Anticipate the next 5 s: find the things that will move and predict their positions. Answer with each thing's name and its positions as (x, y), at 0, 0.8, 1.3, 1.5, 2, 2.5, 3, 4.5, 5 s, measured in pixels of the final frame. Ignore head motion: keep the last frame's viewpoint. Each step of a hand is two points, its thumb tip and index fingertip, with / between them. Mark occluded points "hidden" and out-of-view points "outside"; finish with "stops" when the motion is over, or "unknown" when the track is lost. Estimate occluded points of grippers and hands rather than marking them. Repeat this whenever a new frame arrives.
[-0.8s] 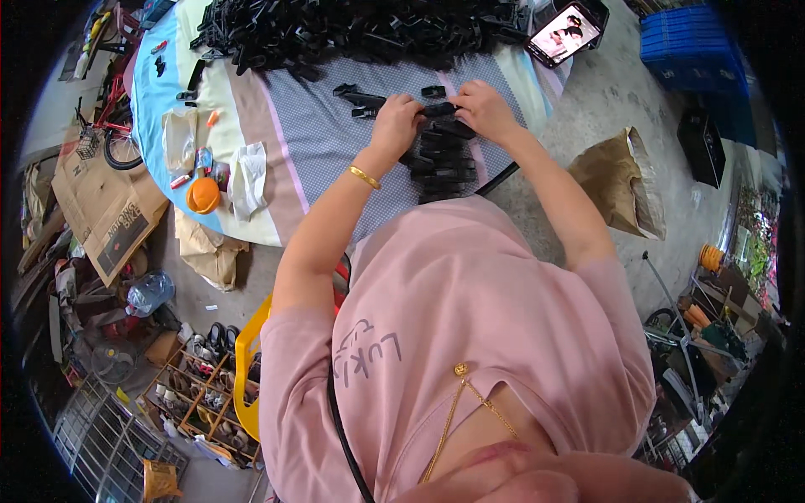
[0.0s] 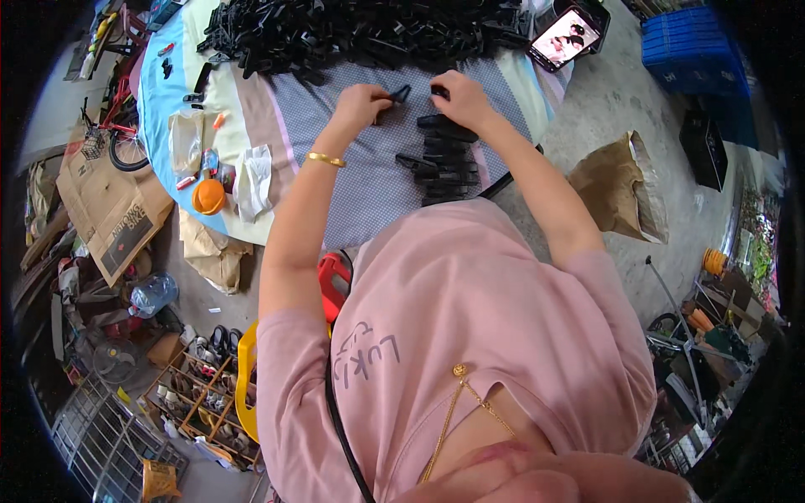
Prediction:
black plastic clip: (396, 96) (430, 87) (440, 97) (440, 97) (436, 101) (453, 106) stops
small black plastic clip part: (439, 91) (443, 94) (455, 97) (453, 99) (446, 102) hidden hidden hidden hidden
left hand: (387, 105)/(386, 98) (423, 101)/(419, 79) (429, 101)/(436, 89) (429, 104)/(431, 93) (425, 109)/(429, 96) (415, 90)/(425, 73) (431, 85)/(435, 75) (442, 90)/(448, 82) (442, 96)/(443, 82)
right hand: (432, 101)/(432, 86) (439, 102)/(440, 90) (458, 105)/(457, 94) (460, 104)/(458, 93) (452, 107)/(449, 97) (475, 102)/(467, 88) (455, 57)/(450, 41) (477, 92)/(476, 80) (454, 97)/(453, 80)

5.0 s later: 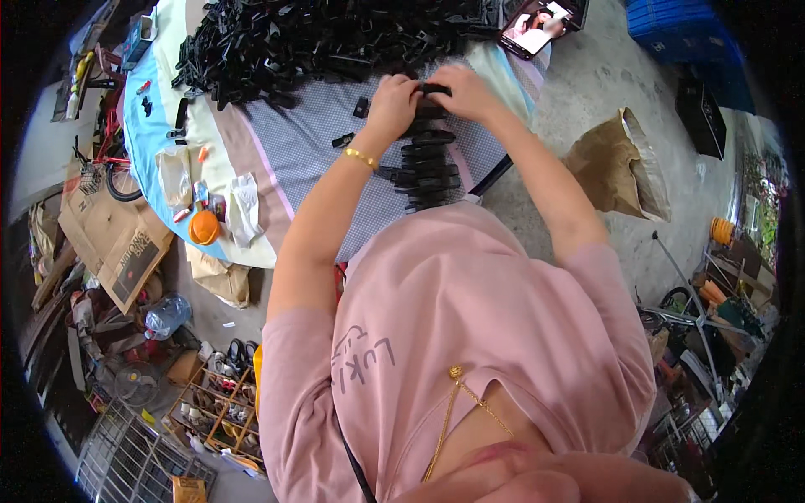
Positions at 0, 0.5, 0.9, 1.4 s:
black plastic clip: (430, 113) (427, 132) hidden hidden
black plastic clip: (434, 89) (436, 106) (499, 126) (506, 132)
bunch of assembled black clips: (428, 170) (444, 181) (492, 185) hidden
left hand: (417, 99)/(418, 85) (437, 211)/(432, 150) (478, 201)/(511, 162) (373, 111)/(360, 86)
right hand: (430, 100)/(428, 82) (430, 141)/(429, 113) (508, 143)/(517, 132) (513, 130)/(523, 116)

